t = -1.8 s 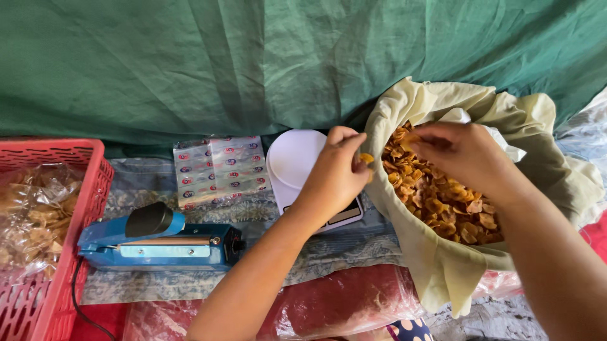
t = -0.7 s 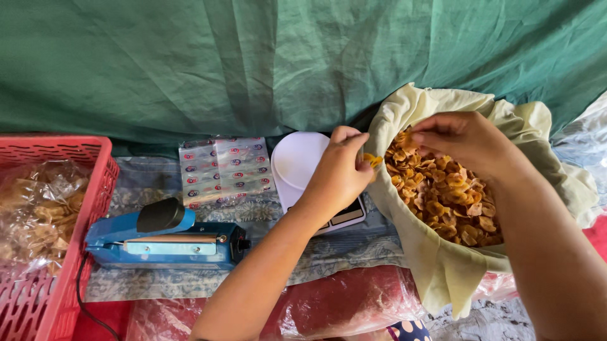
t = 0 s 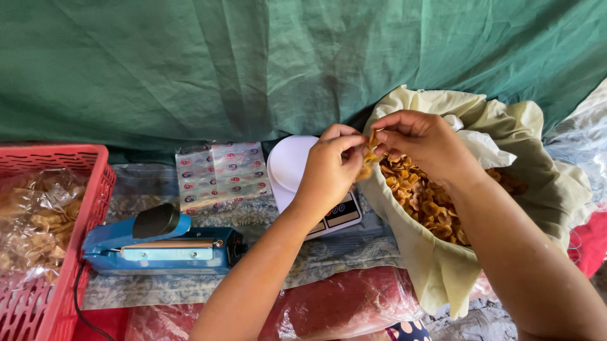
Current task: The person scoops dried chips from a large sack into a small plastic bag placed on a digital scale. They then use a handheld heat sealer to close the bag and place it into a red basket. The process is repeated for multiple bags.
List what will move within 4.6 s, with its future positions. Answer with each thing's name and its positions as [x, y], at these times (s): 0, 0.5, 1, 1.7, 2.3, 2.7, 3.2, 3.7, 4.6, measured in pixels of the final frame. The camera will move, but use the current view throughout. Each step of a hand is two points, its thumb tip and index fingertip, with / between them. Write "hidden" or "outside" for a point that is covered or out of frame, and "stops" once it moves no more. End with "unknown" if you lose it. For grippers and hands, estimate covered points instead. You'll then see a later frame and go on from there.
small clear plastic bag: [365, 165] [364, 156] [366, 157] [358, 158] [361, 162] [358, 158] [360, 159] [360, 162] [350, 159]
pinch of dried chips: [374, 142] [373, 140] [368, 131] hidden hidden hidden hidden hidden hidden
left hand: [362, 150]/[365, 139] [364, 141]/[364, 130] [359, 147]/[360, 122] [353, 148]/[355, 122] [357, 152]/[359, 129] [355, 149]/[355, 126] [355, 152]/[357, 127] [357, 153]/[359, 130] [341, 144]/[348, 122]
right hand: [383, 137]/[374, 130] [390, 142]/[375, 130] [381, 133]/[376, 118] [421, 173]/[424, 168] [392, 140]/[392, 129] [415, 187]/[409, 180] [415, 181]/[416, 172] [420, 188]/[419, 179] [373, 161]/[365, 149]

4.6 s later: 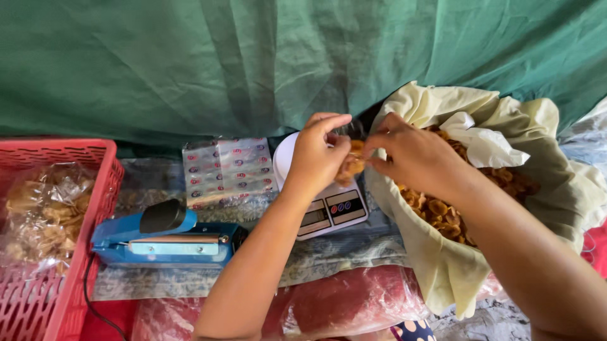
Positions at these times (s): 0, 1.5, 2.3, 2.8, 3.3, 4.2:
small clear plastic bag: [352, 158] [354, 178] [353, 166] [352, 168] [323, 158] [312, 157]
left hand: [342, 143]/[349, 122] [343, 168]/[347, 155] [338, 158]/[340, 142] [338, 162]/[337, 144] [312, 149]/[307, 145] [302, 171]/[306, 167]
right hand: [374, 161]/[366, 149] [440, 171]/[438, 163] [438, 205]/[446, 200] [375, 150]/[379, 143] [346, 148]/[339, 141] [365, 169]/[362, 164]

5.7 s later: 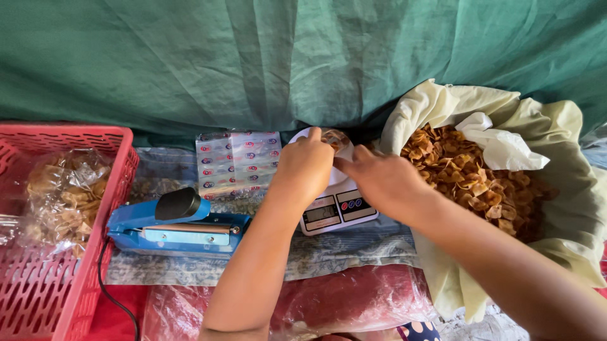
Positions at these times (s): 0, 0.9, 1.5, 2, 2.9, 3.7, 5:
small clear plastic bag: [335, 144] [341, 139] [322, 104] [335, 99] [316, 104] [305, 120] [192, 230]
left hand: [317, 163]/[321, 160] [322, 134]/[315, 129] [300, 81]/[286, 58] [307, 112]/[313, 110] [284, 91]/[294, 86] [272, 105]/[284, 105] [190, 260]/[183, 239]
right hand: [364, 178]/[343, 161] [368, 125]/[367, 117] [352, 90]/[346, 88] [363, 78]/[357, 79] [347, 91]/[341, 83] [331, 96]/[322, 88] [206, 235]/[182, 227]

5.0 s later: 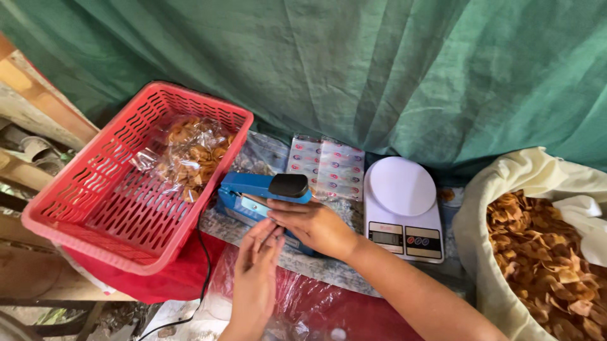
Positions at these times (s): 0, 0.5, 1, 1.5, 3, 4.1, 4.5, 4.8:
small clear plastic bag: [281, 216] [266, 209] [267, 207] [264, 205] [273, 180] [277, 182] stops
left hand: [272, 241]/[269, 220] [269, 228]/[258, 211] [272, 228]/[258, 210] [274, 226]/[254, 208] [279, 225]/[252, 202] [281, 227]/[244, 200] stops
right hand: [290, 224]/[274, 210] [293, 252]/[275, 224] [269, 223]/[249, 193] [269, 215]/[250, 191] [296, 211]/[284, 189] [306, 221]/[297, 203] stops

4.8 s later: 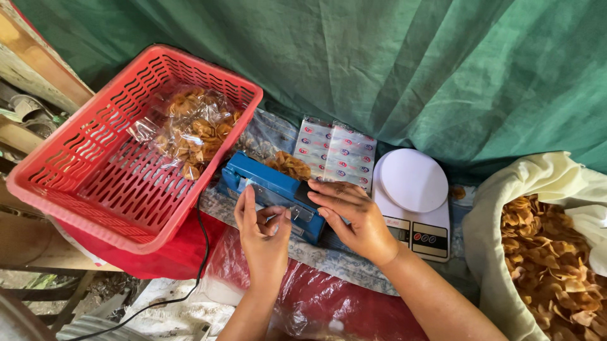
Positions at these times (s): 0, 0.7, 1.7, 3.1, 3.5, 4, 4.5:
small clear plastic bag: [288, 168] [287, 168] [277, 164] [277, 173] stops
left hand: [288, 216]/[251, 186] [289, 215]/[251, 184] [289, 212]/[249, 180] [266, 208]/[253, 201] [277, 199]/[281, 208] [284, 203]/[288, 212] [287, 203]/[291, 212]
right hand: [321, 213]/[311, 195] [320, 211]/[311, 194] [308, 197]/[296, 176] [313, 214]/[303, 194] [315, 216]/[306, 199] stops

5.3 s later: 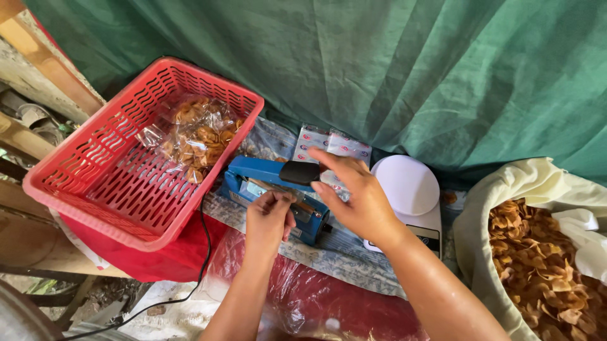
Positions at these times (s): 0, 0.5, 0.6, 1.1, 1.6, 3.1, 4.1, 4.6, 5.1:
small clear plastic bag: [294, 194] [364, 207] [380, 206] [394, 214] [397, 217] [215, 121] stops
small clear plastic bag: hidden hidden hidden hidden hidden hidden [443, 206] [451, 224] [511, 244]
left hand: [288, 194]/[294, 201] [365, 195]/[363, 207] [386, 191]/[382, 200] [394, 209]/[399, 192] [397, 209]/[404, 197] [374, 230]/[378, 217] [412, 213]/[405, 219] [451, 235]/[425, 228] [502, 239]/[500, 227]
right hand: [316, 188]/[314, 154] [350, 220]/[349, 196] [360, 216]/[356, 205] [401, 212]/[388, 199] [407, 213]/[391, 201] [355, 198]/[352, 178] [469, 218]/[457, 217] [452, 229]/[467, 220] [534, 235]/[549, 232]

